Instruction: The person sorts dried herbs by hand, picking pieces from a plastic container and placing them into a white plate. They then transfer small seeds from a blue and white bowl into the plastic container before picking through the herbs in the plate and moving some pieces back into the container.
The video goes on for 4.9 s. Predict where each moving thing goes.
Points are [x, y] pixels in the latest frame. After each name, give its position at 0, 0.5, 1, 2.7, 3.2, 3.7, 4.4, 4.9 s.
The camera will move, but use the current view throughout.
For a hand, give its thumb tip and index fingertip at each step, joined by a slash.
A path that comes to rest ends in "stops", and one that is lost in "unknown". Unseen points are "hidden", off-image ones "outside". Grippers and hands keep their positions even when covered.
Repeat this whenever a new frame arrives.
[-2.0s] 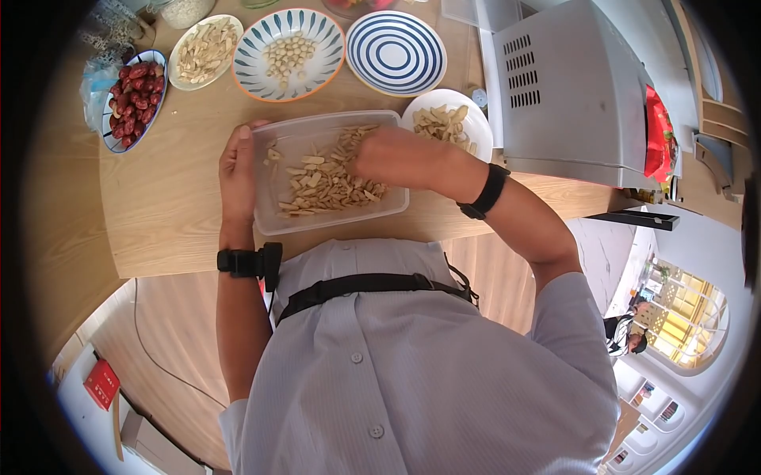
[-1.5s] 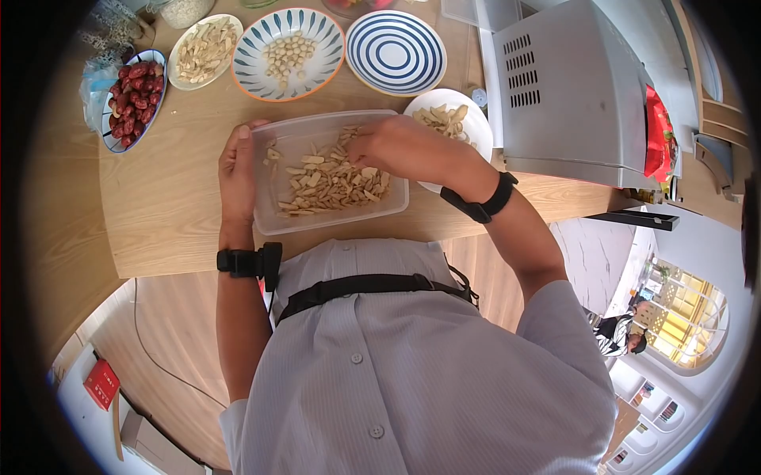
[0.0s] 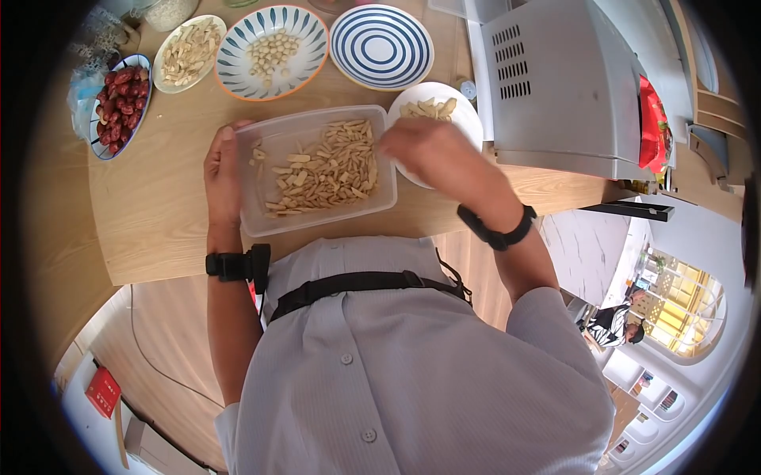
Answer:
pale dried herb slice: hidden hidden hidden hidden hidden [348, 171] [426, 137] hidden
right hand: [400, 156]/[392, 148] [368, 184]/[359, 176] [358, 184]/[346, 173] [360, 186]/[364, 185] [361, 180]/[362, 180] [349, 181]/[349, 177] [442, 143]/[433, 135] [310, 182]/[295, 171]

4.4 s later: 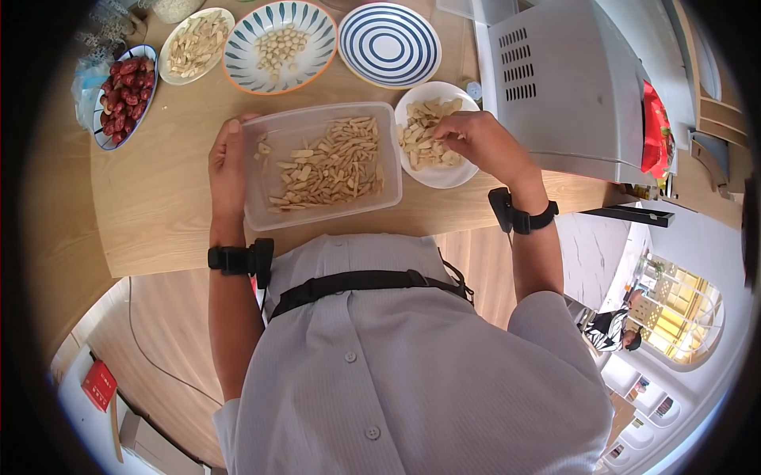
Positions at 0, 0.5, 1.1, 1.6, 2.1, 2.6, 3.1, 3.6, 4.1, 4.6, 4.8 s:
pinch of pale dried herb slices: hidden hidden hidden hidden [319, 160] [371, 148] [424, 140] hidden hidden hidden hidden
right hand: [448, 142]/[440, 134] [316, 177]/[301, 166] [304, 166]/[301, 163] [311, 158]/[307, 159] [325, 156]/[318, 153] [368, 139]/[364, 138] [433, 138]/[429, 135] [378, 185]/[376, 183] [380, 185]/[386, 184] [371, 185]/[376, 183] [372, 187]/[374, 184]

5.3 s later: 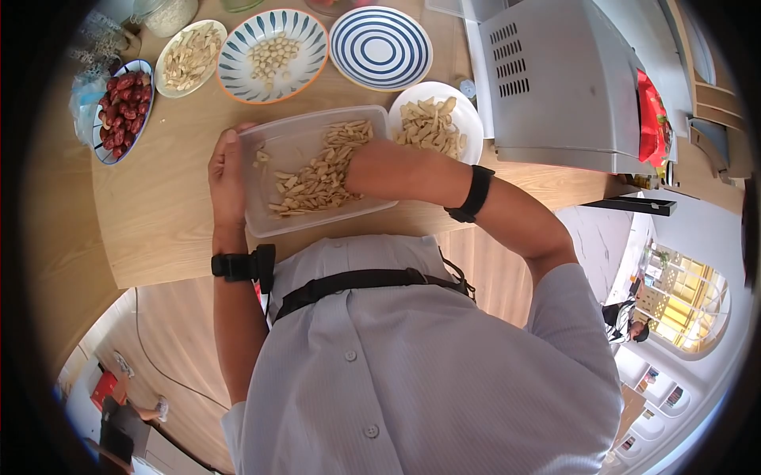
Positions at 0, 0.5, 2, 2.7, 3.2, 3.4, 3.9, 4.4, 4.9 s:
right hand: [367, 186]/[369, 185] [363, 184]/[358, 180] [375, 202]/[381, 201] [376, 213]/[373, 203] [431, 124]/[430, 116] [370, 156]/[359, 149] [352, 185]/[337, 183] [355, 190]/[342, 181] [344, 199]/[335, 188]

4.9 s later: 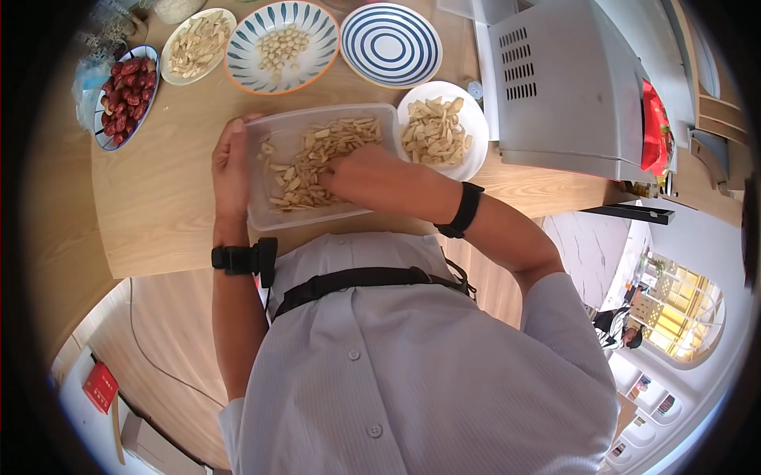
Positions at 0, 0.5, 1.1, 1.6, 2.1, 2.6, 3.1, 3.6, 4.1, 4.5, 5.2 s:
pinch of pale dried herb slices: hidden hidden hidden hidden hidden [346, 175] [383, 154] [434, 142] [446, 131] [450, 122] hidden
right hand: [349, 194]/[340, 183] [348, 190]/[335, 181] [351, 186]/[338, 182] [351, 183]/[339, 183] [357, 182]/[348, 183] [348, 181]/[341, 178] [393, 157]/[387, 150] [441, 145]/[438, 141] [457, 136]/[451, 128] [464, 131]/[461, 122] [360, 177]/[350, 170]

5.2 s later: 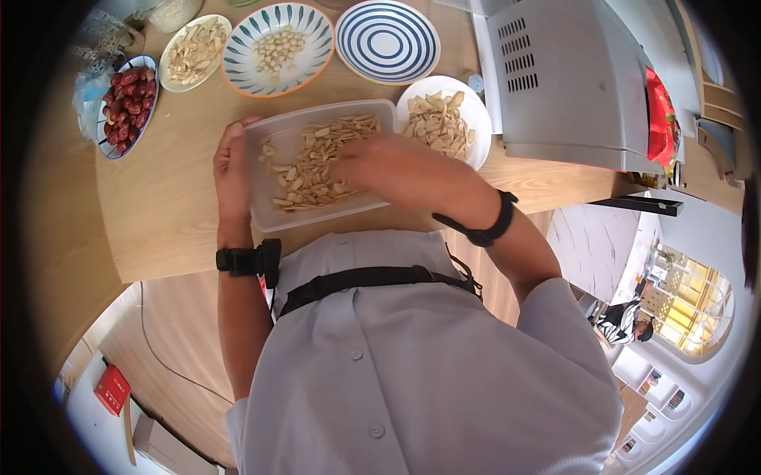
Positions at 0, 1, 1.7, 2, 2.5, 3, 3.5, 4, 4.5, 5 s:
pale dried herb slice: hidden hidden hidden hidden [340, 177] [444, 135] hidden hidden hidden hidden
right hand: [360, 176]/[349, 169] [348, 186]/[336, 182] [349, 180]/[346, 177] [350, 179]/[343, 173] [346, 170]/[335, 166] [455, 136]/[453, 127] [348, 163]/[342, 157] [346, 165]/[330, 159] [340, 166]/[331, 162] [339, 167]/[326, 160]

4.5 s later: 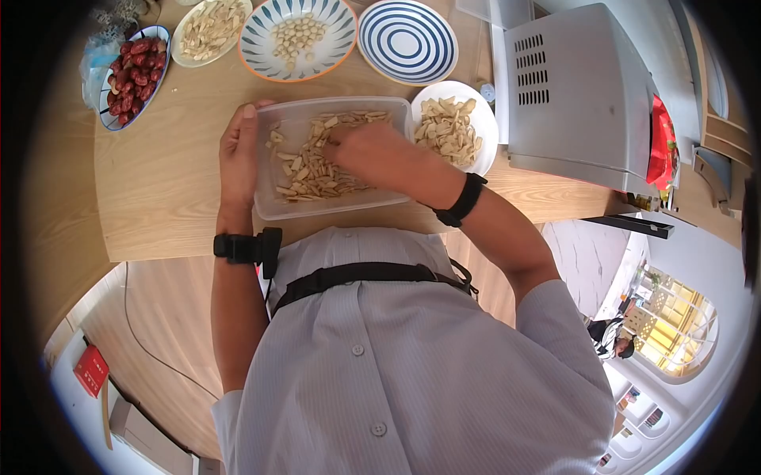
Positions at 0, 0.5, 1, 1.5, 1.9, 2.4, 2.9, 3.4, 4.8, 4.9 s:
right hand: [349, 160]/[340, 155] [348, 161]/[335, 152] [354, 149]/[355, 143] [459, 131]/[461, 125] [414, 143]/[402, 131] [367, 137]/[354, 125] [373, 136]/[362, 126] [362, 148]/[351, 137] stops

